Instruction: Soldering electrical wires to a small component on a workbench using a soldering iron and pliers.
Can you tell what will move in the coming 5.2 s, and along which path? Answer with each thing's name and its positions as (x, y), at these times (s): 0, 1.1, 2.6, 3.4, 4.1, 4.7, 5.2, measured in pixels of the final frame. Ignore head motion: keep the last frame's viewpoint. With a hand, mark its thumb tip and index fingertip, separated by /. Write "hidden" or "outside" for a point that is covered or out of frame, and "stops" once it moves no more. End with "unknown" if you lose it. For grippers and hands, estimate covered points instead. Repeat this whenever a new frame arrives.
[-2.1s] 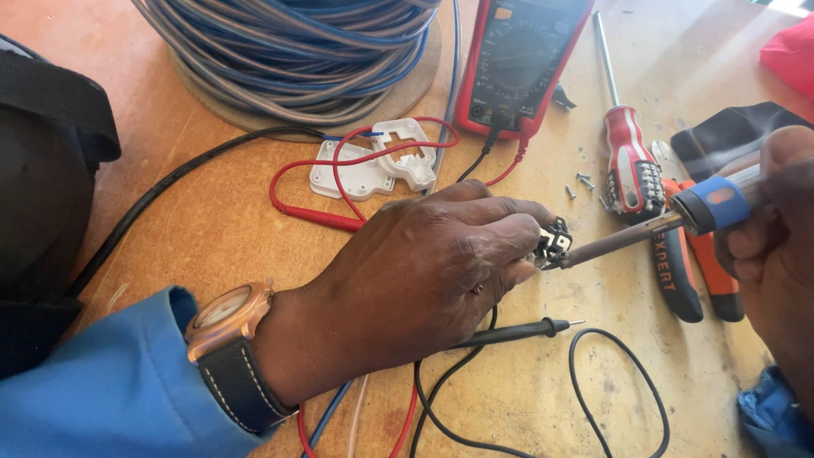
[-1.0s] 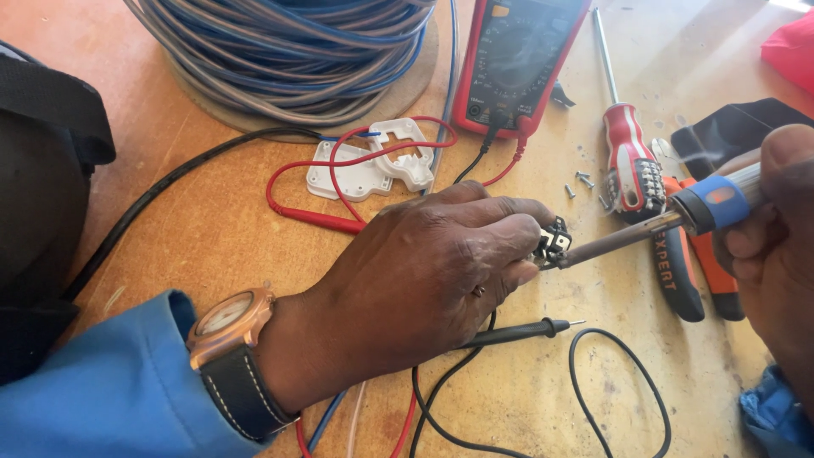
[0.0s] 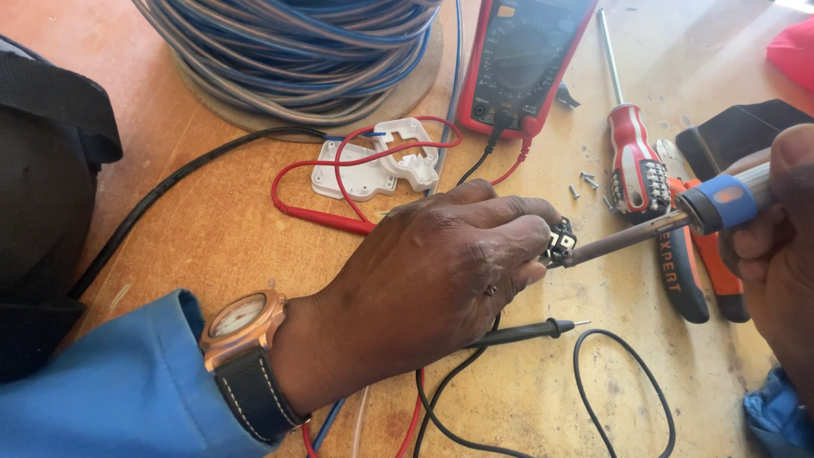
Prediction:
blue-handled soldering iron: (708, 207) (716, 219) (713, 220) (747, 216) (738, 218) (712, 211) (761, 209)
small black switch component: (560, 244) (561, 244) (568, 248) (572, 244) (567, 237) (567, 235) (581, 229)
thin coiled solder wire: (491, 290) (492, 292) hidden hidden (539, 256) (496, 282) (502, 282)
left hand: (544, 272)/(544, 259) (547, 270)/(546, 262) (527, 266)/(548, 265) (559, 278)/(554, 265) (526, 262)/(516, 267) (538, 259)/(541, 257) (548, 258)/(533, 268)
right hand: (786, 144)/(760, 207) (792, 157)/(752, 223) (791, 166)/(772, 186) (786, 249)/(777, 249) outside/(797, 223) (791, 149)/(766, 214) outside/(783, 202)

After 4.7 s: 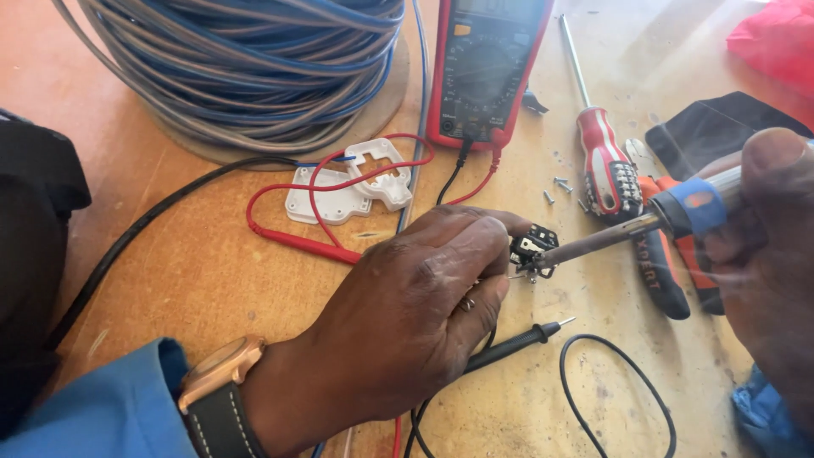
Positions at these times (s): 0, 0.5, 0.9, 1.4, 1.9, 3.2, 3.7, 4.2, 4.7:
blue-handled soldering iron: (680, 211) (730, 203) (750, 182) (728, 193) (691, 196) (686, 195) (690, 194) stops
small black switch component: (534, 251) (547, 245) (553, 254) (548, 236) stops
thin coiled solder wire: (468, 303) (473, 303) (498, 301) (494, 287) stops
left hand: (507, 278)/(511, 274) (516, 276)/(502, 287) (530, 280)/(543, 265) (528, 270)/(549, 240) (528, 262)/(543, 242) (525, 265)/(550, 227) (526, 265)/(549, 232) (525, 263)/(542, 246) (525, 266)/(537, 245)
right hand: (747, 147)/(732, 211) (799, 167)/(751, 196) outside/(787, 188) outside/(748, 190) (766, 122)/(737, 196) (771, 122)/(726, 198) (765, 120)/(717, 180) (757, 117)/(723, 195) (764, 112)/(711, 185)

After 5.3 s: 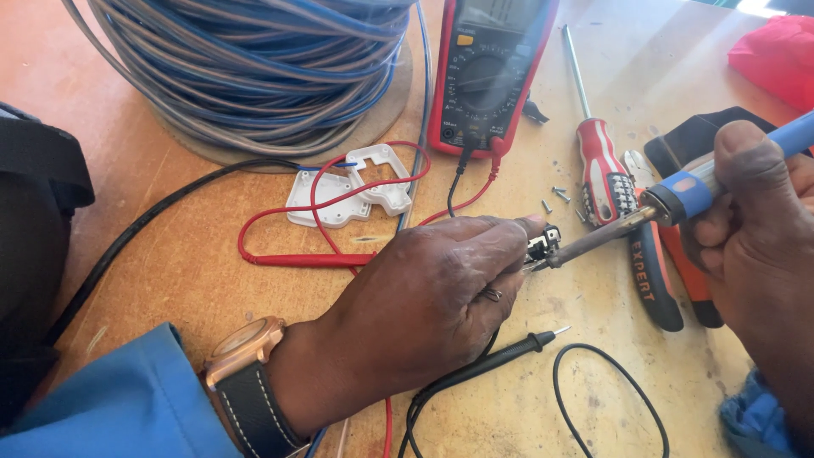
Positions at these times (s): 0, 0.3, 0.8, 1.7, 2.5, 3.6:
blue-handled soldering iron: (672, 201) (670, 201) (667, 193) (666, 193) (670, 190) (669, 351)
left hand: (523, 274)/(543, 244) (522, 274)/(536, 255) (523, 276)/(543, 243) (522, 272)/(532, 257) (516, 267)/(533, 250) (521, 265)/(544, 230)
right hand: (734, 129)/(708, 217) (728, 132)/(730, 214) (727, 121)/(710, 208) (717, 121)/(699, 204) (722, 124)/(691, 183) (693, 400)/(707, 336)

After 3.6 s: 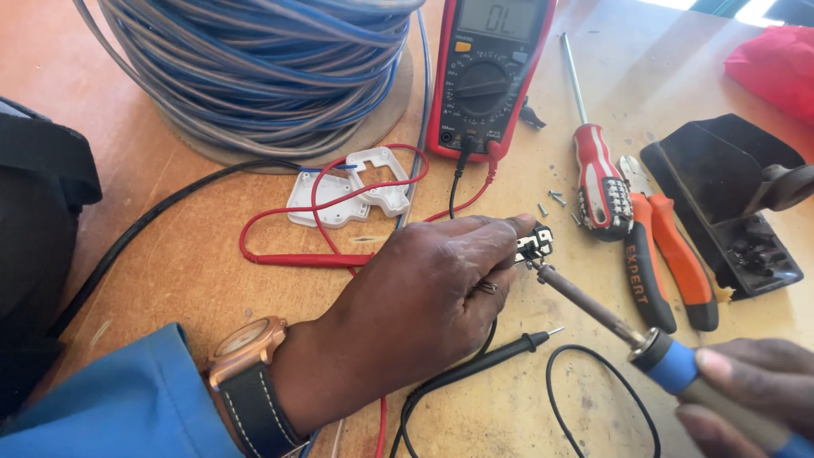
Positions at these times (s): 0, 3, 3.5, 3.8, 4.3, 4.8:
blue-handled soldering iron: (661, 359) (708, 352) (685, 362) (691, 359) (701, 356) (702, 359)
right hand: (685, 408)/(699, 344) (755, 335)/(716, 368) (715, 351)/(698, 391) unknown

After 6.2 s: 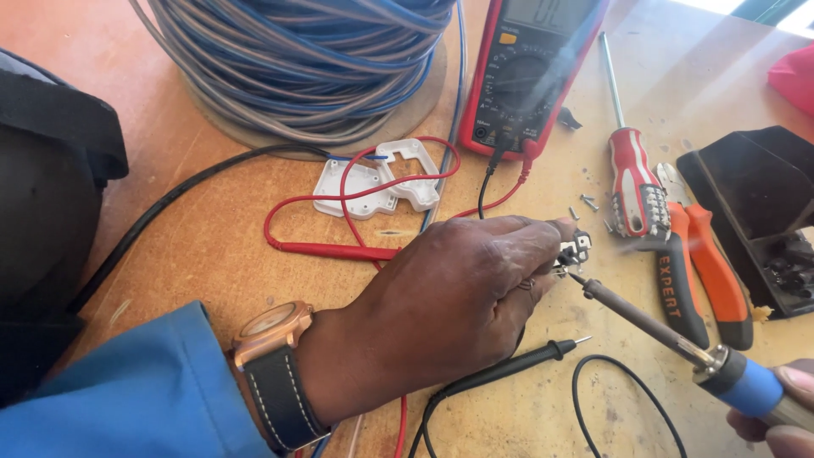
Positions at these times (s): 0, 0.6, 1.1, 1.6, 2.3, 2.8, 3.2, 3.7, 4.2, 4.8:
blue-handled soldering iron: (733, 378) (739, 375) (750, 370) (727, 356) (733, 358) (783, 317) outside outside stops
small black switch component: (574, 251) (569, 246) (582, 249) (576, 248) (571, 251) (576, 249) (591, 249) (580, 255) (575, 251) (577, 243)
orange and black cutting pliers: (694, 254) (694, 254) (694, 254) (694, 254) (694, 254) (694, 254) (694, 254) (694, 254) (683, 241) (742, 317)
thin coiled solder wire: (527, 285) (520, 277) (518, 277) (516, 283) (515, 288) (518, 289) (520, 287) (517, 292) stops
left hand: (550, 284)/(576, 245) (544, 278)/(568, 239) (549, 277)/(581, 234) (539, 274)/(576, 232) (536, 276)/(573, 240) (545, 277)/(577, 245) (551, 276)/(571, 259) (541, 283)/(583, 240) (539, 279)/(551, 273) (533, 275)/(569, 252)

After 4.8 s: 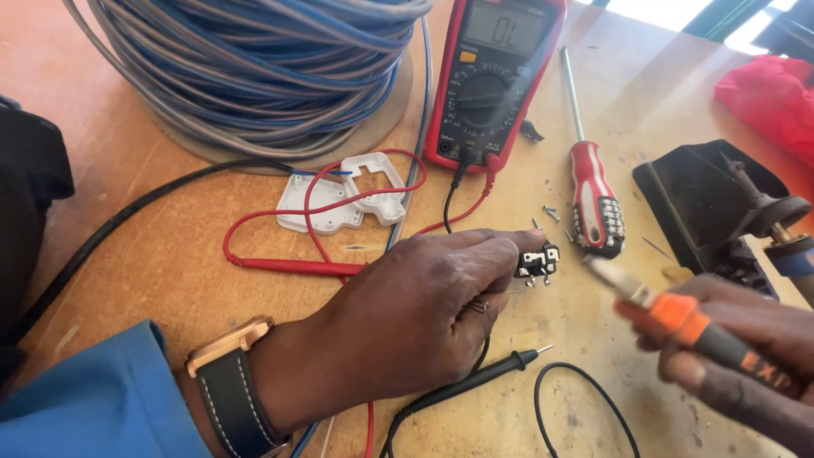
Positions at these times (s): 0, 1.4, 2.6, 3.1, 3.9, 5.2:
small black switch component: (537, 262) (521, 270) (556, 263) (545, 263) (545, 263) (549, 271)
orange and black cutting pliers: (693, 326) (649, 342) (654, 338) (591, 227) (595, 207) (636, 235)
thin coiled solder wire: (478, 305) (485, 312) (489, 310) (486, 304) hidden (476, 267)
left hand: (498, 291)/(532, 269) (489, 303)/(540, 255) (473, 307)/(501, 295) (476, 297)/(483, 301) (505, 293)/(494, 282) (534, 324)/(559, 241)
right hand: (676, 362)/(629, 329) (639, 366)/(632, 364) (649, 356)/(623, 336) (567, 250)/(590, 252) (578, 236)/(628, 206) (588, 260)/(580, 237)

